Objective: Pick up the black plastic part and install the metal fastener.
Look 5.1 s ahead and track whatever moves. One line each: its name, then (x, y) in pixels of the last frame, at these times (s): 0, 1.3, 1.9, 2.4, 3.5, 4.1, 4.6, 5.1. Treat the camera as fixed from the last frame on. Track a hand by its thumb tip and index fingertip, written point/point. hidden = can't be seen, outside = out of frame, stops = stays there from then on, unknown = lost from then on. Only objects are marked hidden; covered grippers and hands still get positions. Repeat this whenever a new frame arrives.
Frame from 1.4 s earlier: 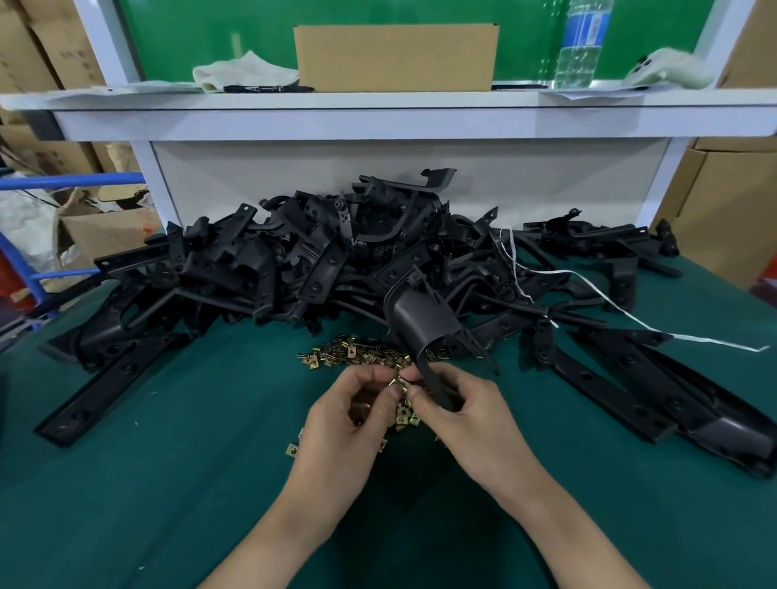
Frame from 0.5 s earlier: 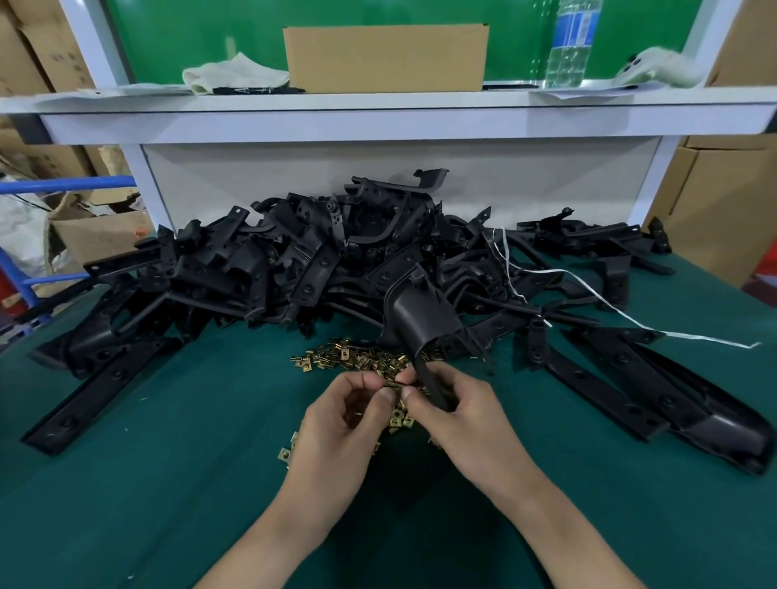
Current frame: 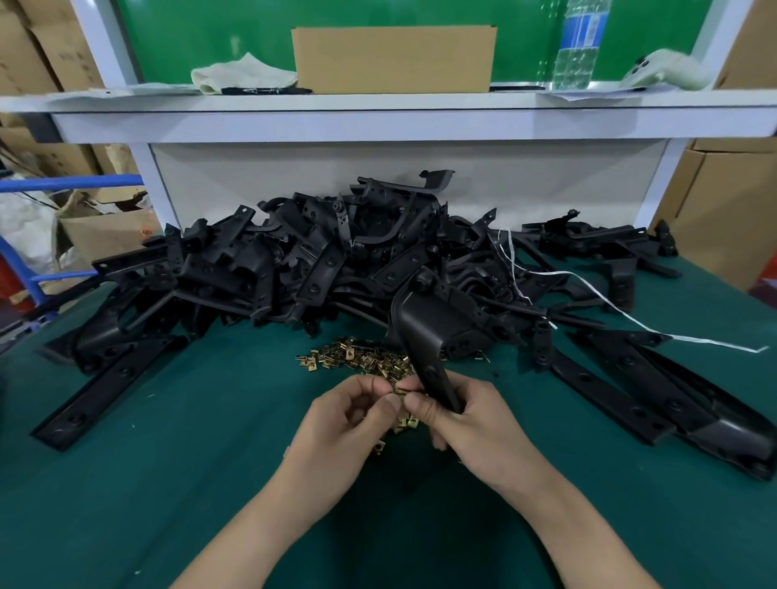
black curved plastic part: (427, 336) (424, 337) (416, 345) (422, 337) (416, 377) (437, 360) (430, 364) (416, 376)
brass clip fastener: (398, 391) (388, 384) (390, 405) hidden (362, 360) (362, 362) (370, 374) (362, 369)
left hand: (394, 397)/(401, 405) (388, 389)/(385, 390) (387, 409)/(380, 417) (389, 441)/(364, 372) (345, 368)/(368, 353) (356, 372)/(363, 356) (355, 367)/(374, 390) (349, 359)/(368, 382)
right hand: (403, 394)/(398, 384) (395, 387)/(384, 380) (395, 403)/(391, 415) (416, 386)/(417, 397) (408, 403)/(429, 369) (432, 380)/(456, 344) (439, 390)/(455, 326) (413, 397)/(425, 335)

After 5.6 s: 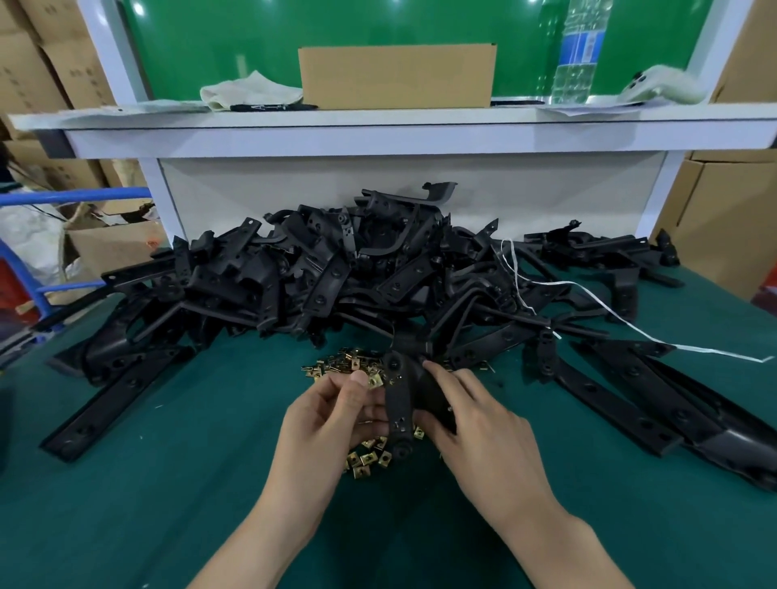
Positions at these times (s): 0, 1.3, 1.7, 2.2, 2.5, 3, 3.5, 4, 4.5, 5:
black curved plastic part: (415, 391) (411, 401) (411, 402) (409, 395) (405, 400) (403, 402) (402, 402) (401, 404) (420, 386) (413, 391)
brass clip fastener: (375, 379) (379, 389) (381, 392) (373, 394) (364, 400) (365, 402) (368, 402) (372, 404) (403, 365) (392, 375)
left hand: (361, 369)/(377, 392) (368, 376)/(376, 406) (371, 379)/(379, 408) (405, 398)/(410, 415) (404, 400)/(393, 426) (398, 400)/(382, 439) (397, 404)/(379, 443) (394, 410)/(380, 441) (416, 421)/(404, 380) (417, 420)/(395, 389)
right hand: (413, 415)/(424, 362) (410, 421)/(413, 364) (408, 422)/(412, 366) (409, 424)/(420, 372) (406, 427)/(414, 377) (405, 425)/(409, 376) (401, 429)/(409, 378) (397, 434)/(405, 382) (415, 410)/(420, 357) (408, 411)/(415, 358)

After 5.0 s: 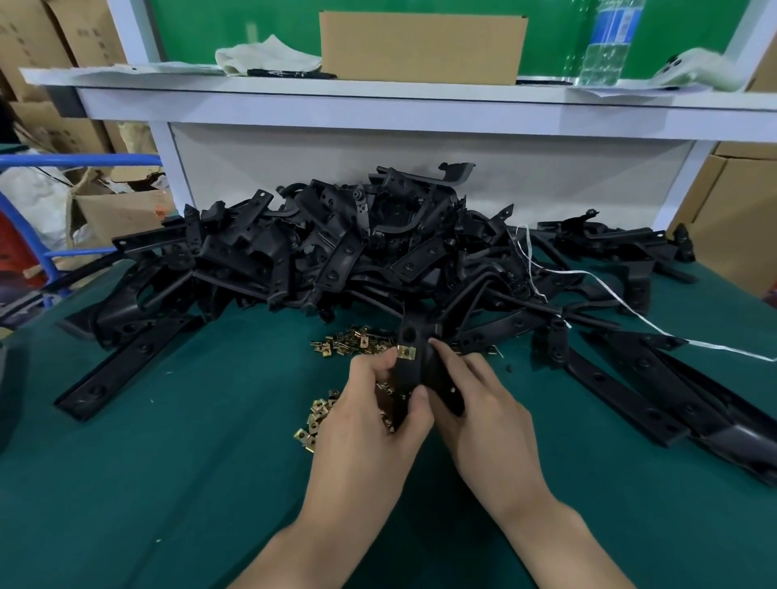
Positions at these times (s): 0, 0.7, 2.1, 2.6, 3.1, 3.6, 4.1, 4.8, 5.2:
black curved plastic part: (426, 369) (441, 361) (456, 355) (462, 354) (463, 354) (479, 375) (468, 378) (470, 377) (485, 368)
brass clip fastener: (406, 352) (424, 338) (442, 332) (450, 330) (451, 328) (479, 356) (462, 357) (464, 354) (480, 341)
brass clip fastener: hidden hidden hidden hidden hidden (422, 374) (425, 376) (416, 373) (406, 365)
left hand: (431, 397)/(411, 366) (392, 370)/(388, 384) (388, 380)/(382, 383) (389, 374)/(378, 382) (395, 371)/(397, 366) (417, 378)/(420, 373) (423, 385)/(428, 379) (409, 379)/(415, 362) (395, 365)/(412, 353)
right hand: (421, 388)/(427, 338) (432, 377)/(449, 330) (451, 370)/(467, 324) (453, 367)/(469, 319) (455, 366)/(471, 318) (435, 383)/(441, 360) (432, 386)/(430, 374) (428, 382)/(427, 380) (451, 367)/(453, 375)

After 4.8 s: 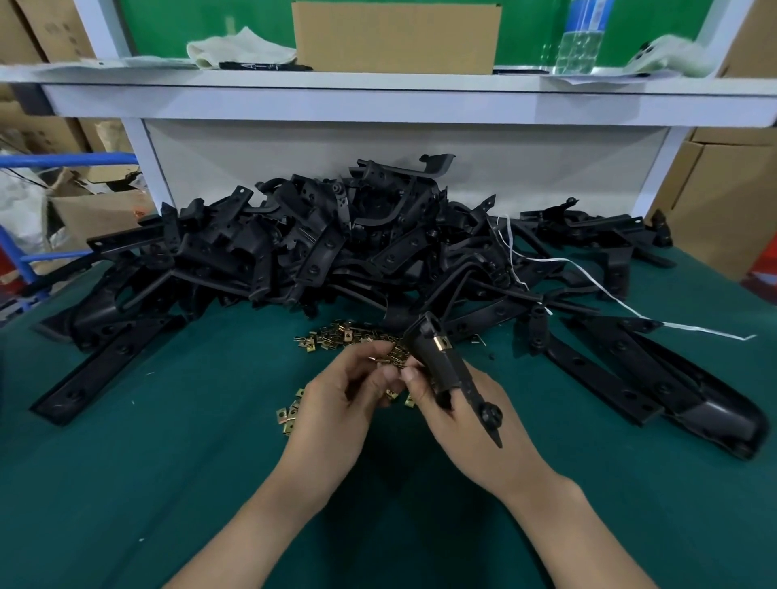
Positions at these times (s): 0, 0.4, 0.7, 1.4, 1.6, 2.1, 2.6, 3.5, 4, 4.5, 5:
black curved plastic part: (448, 364) (464, 356) (466, 352) (446, 359) (441, 356) (438, 357) (434, 360) (428, 364) (429, 358) (419, 360) (418, 360)
brass clip fastener: (442, 342) (459, 329) (461, 321) (436, 329) (428, 330) (424, 332) (418, 337) (411, 344) (415, 336) (404, 341) (400, 343)
brass clip fastener: (396, 363) (386, 355) (388, 356) (392, 353) (401, 364) (406, 368) (404, 376) (401, 385) (403, 375) (389, 379) (388, 382)
left hand: (389, 369)/(395, 352) (375, 355)/(391, 343) (390, 364)/(397, 339) (379, 353)/(399, 363) (393, 359)/(408, 375) (395, 359)/(409, 372) (396, 366)/(404, 383) (400, 377)/(401, 394) (395, 366)/(409, 380) (426, 382)/(403, 412) (422, 383)/(394, 418)
right hand: (407, 371)/(406, 369) (431, 356)/(433, 363) (431, 357)/(447, 354) (434, 374)/(441, 322) (433, 368)/(445, 315) (432, 368)/(443, 315) (427, 371)/(439, 322) (423, 379)/(431, 330) (425, 371)/(440, 326) (423, 374)/(442, 331) (421, 375)/(439, 332)

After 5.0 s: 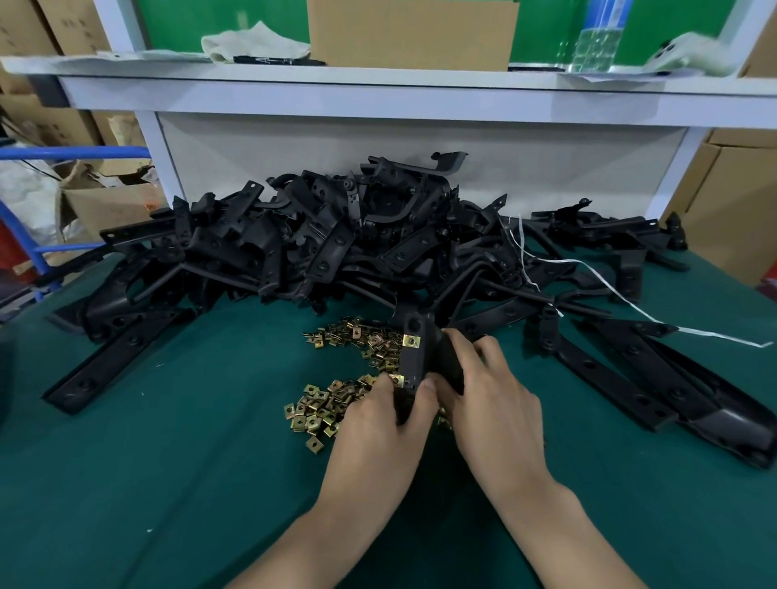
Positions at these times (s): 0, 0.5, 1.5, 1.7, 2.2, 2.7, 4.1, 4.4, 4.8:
black curved plastic part: (427, 359) (425, 360) (423, 362) (423, 362) (421, 362) (438, 358) (420, 399) (426, 405) (415, 412)
brass clip fastener: (410, 341) (409, 343) (405, 346) (406, 345) (404, 348) (425, 329) (406, 332) (402, 350) (378, 356)
brass clip fastener: (397, 380) (399, 383) (400, 386) (401, 387) (404, 388) (419, 369) (446, 340) (440, 352) (416, 354)
left hand: (432, 382)/(403, 417) (431, 384)/(407, 418) (433, 391)/(401, 426) (433, 390)/(401, 425) (431, 392)/(402, 427) (446, 401)/(421, 397) (363, 368)/(388, 320) (370, 375)/(381, 316) (356, 393)/(383, 347)
right hand: (430, 374)/(449, 332) (428, 374)/(446, 331) (425, 376)/(443, 333) (424, 376)/(442, 332) (424, 377)/(441, 333) (438, 366)/(456, 325) (419, 351)/(399, 434) (421, 354)/(378, 405) (467, 335)/(441, 378)

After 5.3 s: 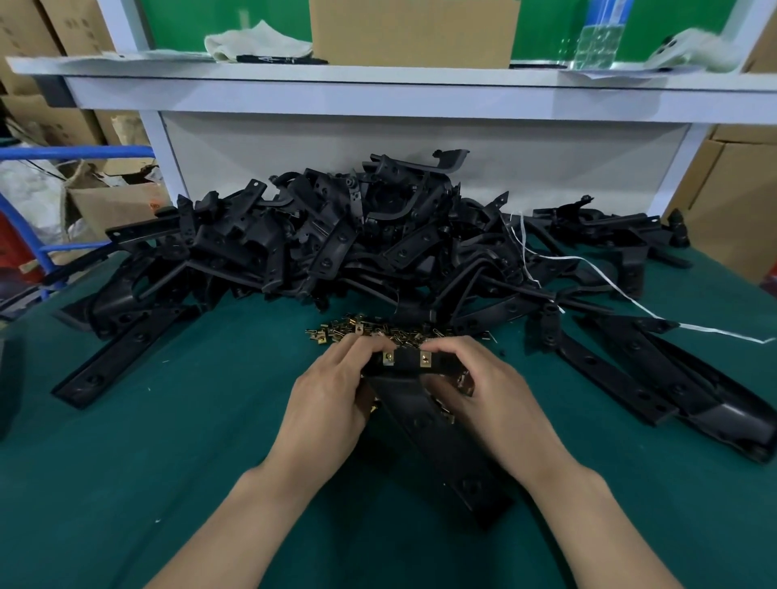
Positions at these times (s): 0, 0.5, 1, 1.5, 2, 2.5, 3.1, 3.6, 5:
black curved plastic part: (424, 415) (431, 415) (432, 412) (434, 303) (384, 355) (407, 395) (396, 395) (398, 397) (403, 402)
brass clip fastener: (388, 358) (390, 361) (390, 355) (366, 333) (340, 310) (430, 335) (430, 344) (432, 349) (419, 342)
brass clip fastener: (425, 358) (427, 358) (426, 355) (415, 351) (403, 347) (390, 343) (388, 346) stops
left hand: (361, 391)/(396, 348) (370, 388)/(394, 349) (371, 381)/(391, 343) (403, 351)/(408, 342) (327, 309)/(356, 334) (404, 357)/(393, 323) (396, 361)/(394, 333) (390, 366)/(393, 338) (376, 347)/(388, 339)
right hand: (422, 380)/(422, 347) (429, 374)/(420, 346) (430, 377)/(422, 344) (425, 352)/(415, 346) (448, 365)/(411, 355) (420, 350)/(430, 323) (410, 363)/(423, 332) (408, 365)/(425, 336) (419, 349)/(411, 331)

